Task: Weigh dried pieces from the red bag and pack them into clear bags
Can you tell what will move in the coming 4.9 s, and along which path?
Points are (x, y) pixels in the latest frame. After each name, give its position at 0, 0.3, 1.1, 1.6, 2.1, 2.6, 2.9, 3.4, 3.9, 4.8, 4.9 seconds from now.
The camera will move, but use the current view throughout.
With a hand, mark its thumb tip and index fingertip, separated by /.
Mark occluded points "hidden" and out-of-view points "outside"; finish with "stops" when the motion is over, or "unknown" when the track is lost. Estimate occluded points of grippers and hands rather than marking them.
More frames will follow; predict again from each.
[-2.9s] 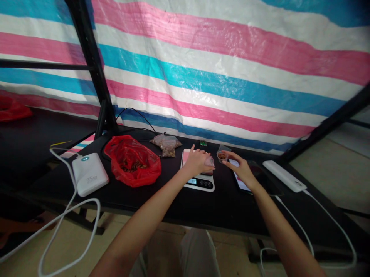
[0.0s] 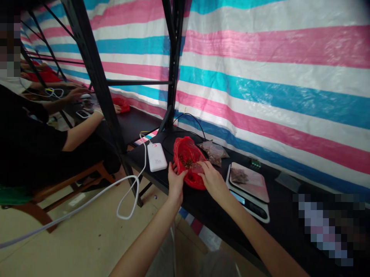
small clear plastic cup: (197, 167) (202, 167) (197, 165) (197, 166) (210, 160) (295, 179) (281, 176) (281, 167) (279, 160) (281, 158) (279, 165)
clear zip bag: (239, 175) (239, 175) (239, 175) (239, 175) (239, 175) (256, 181) (252, 181) (254, 172) (256, 170) (249, 179) (255, 182)
left hand: (188, 169)/(177, 159) (187, 167)/(186, 160) (184, 156)/(184, 153) (188, 156)/(189, 154) (181, 156)/(172, 142) (265, 195)/(268, 178) (260, 188)/(261, 180) (267, 169)/(266, 166) (265, 167)/(265, 163) (260, 182)/(260, 171) (261, 186)/(263, 173)
right hand: (202, 173)/(196, 163) (209, 171)/(202, 167) (197, 170)/(194, 162) (194, 171)/(193, 162) (210, 166)/(210, 156) (299, 183)/(305, 177) (283, 181)/(286, 173) (283, 175)/(288, 166) (282, 165)/(275, 154) (286, 162)/(275, 154) (285, 167)/(275, 158)

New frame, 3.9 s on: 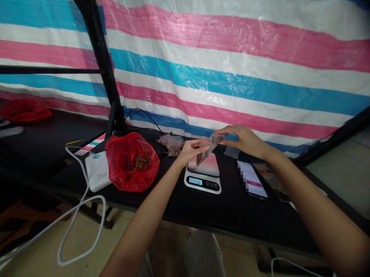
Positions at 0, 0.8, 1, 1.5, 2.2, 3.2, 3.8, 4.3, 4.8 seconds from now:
small clear plastic cup: (217, 138) (217, 137) (217, 143) (170, 156) (154, 159) (152, 162) (159, 150) (224, 142) (226, 141)
clear zip bag: (204, 152) (202, 161) (206, 162) (203, 162) (198, 163) (198, 163) (198, 163) (207, 161) (208, 154)
red plastic bag of dried pieces: (132, 162) (132, 162) (132, 162) (132, 162) (138, 161) (142, 160) (132, 166) stops
left hand: (209, 147)/(209, 143) (209, 161)/(209, 152) (211, 164)/(211, 152) (121, 193)/(108, 184) (129, 167)/(124, 162) (134, 160)/(132, 156) (133, 178)/(105, 169) (212, 169)/(210, 155) (215, 158)/(212, 150)
right hand: (219, 143)/(214, 134) (221, 139)/(214, 134) (221, 144)/(214, 138) (174, 160)/(168, 152) (156, 162)/(150, 158) (153, 166)/(150, 160) (161, 157)/(160, 148) (226, 145)/(221, 139) (228, 145)/(223, 139)

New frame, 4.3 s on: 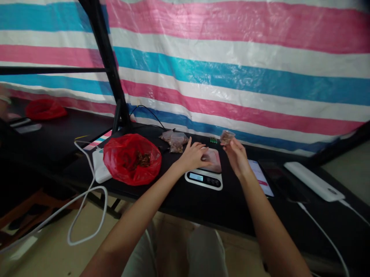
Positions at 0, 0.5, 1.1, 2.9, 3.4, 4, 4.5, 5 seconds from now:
small clear plastic cup: (227, 138) (228, 137) (224, 154) (226, 159) (226, 159) hidden hidden hidden
clear zip bag: (209, 158) (210, 150) (200, 141) (204, 155) (204, 155) (204, 151) (208, 149) (206, 153)
left hand: (213, 166)/(212, 151) (217, 155)/(215, 146) (208, 142)/(204, 136) (194, 136)/(194, 132) (191, 137)/(190, 138) (203, 143)/(204, 140) (205, 142)/(206, 144) (203, 139)/(204, 144)
right hand: (228, 141)/(223, 136) (231, 141)/(226, 135) (225, 157)/(226, 152) unknown

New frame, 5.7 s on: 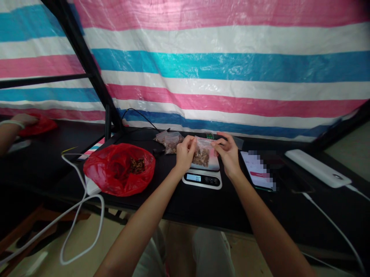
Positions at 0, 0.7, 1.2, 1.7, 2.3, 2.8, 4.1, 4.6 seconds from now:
clear zip bag: (203, 153) (206, 155) (207, 156) (206, 158) (206, 157) (204, 156) (172, 140) (172, 140)
clear zip bag: (238, 142) (238, 142) (238, 142) (238, 142) (238, 142) (238, 142) (224, 129) (192, 132)
left hand: (197, 140)/(199, 144) (201, 143)/(200, 142) (202, 143)/(202, 143) (204, 145)/(203, 148) (205, 147)/(205, 148) (202, 146)/(199, 147) (195, 146)/(198, 145) (198, 147)/(197, 146)
right hand: (212, 143)/(217, 135) (210, 144)/(207, 143) (210, 143)/(206, 145) (208, 146)/(203, 146) (208, 146)/(204, 149) (209, 145)/(209, 157) (225, 132)/(223, 132) (202, 145)/(200, 144)

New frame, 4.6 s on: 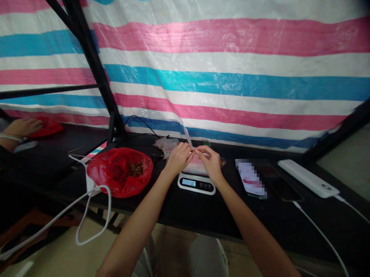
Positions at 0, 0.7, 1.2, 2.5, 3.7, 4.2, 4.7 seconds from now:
clear zip bag: (188, 139) (190, 143) (191, 149) (193, 145) (198, 152) (188, 148) (194, 156)
left hand: (194, 153)/(193, 153) (195, 152)/(196, 160) (197, 151)/(194, 152) (198, 153)/(200, 157) (196, 155)/(195, 159) (196, 156)/(189, 159) (191, 155)/(195, 151)
right hand: (197, 151)/(195, 151) (197, 152)/(194, 148) (197, 152)/(194, 148) (201, 152)/(199, 152) (206, 150)/(206, 150) (199, 154)/(199, 152) (200, 152)/(200, 153)

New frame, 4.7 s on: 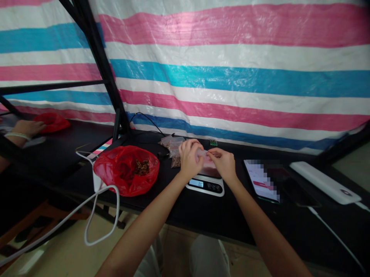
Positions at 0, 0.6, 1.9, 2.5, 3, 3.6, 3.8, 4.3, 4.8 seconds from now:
small clear plastic cup: hidden hidden (232, 163) (232, 163) (228, 163) (229, 162) (229, 161) (222, 146) (208, 143)
left hand: (199, 154)/(203, 150) (209, 162)/(208, 144) (206, 162)/(203, 146) (206, 155)/(203, 143) (209, 155)/(206, 146) (209, 155)/(207, 147) (209, 154)/(207, 146) (210, 154)/(209, 146) (209, 153)/(207, 149)
right hand: (208, 151)/(208, 152) (207, 152)/(205, 151) (202, 155)/(202, 154) (232, 163)/(232, 146) (229, 166)/(225, 154) (231, 159)/(225, 155) (233, 166)/(227, 156) (222, 153)/(219, 145) (213, 144)/(207, 141)

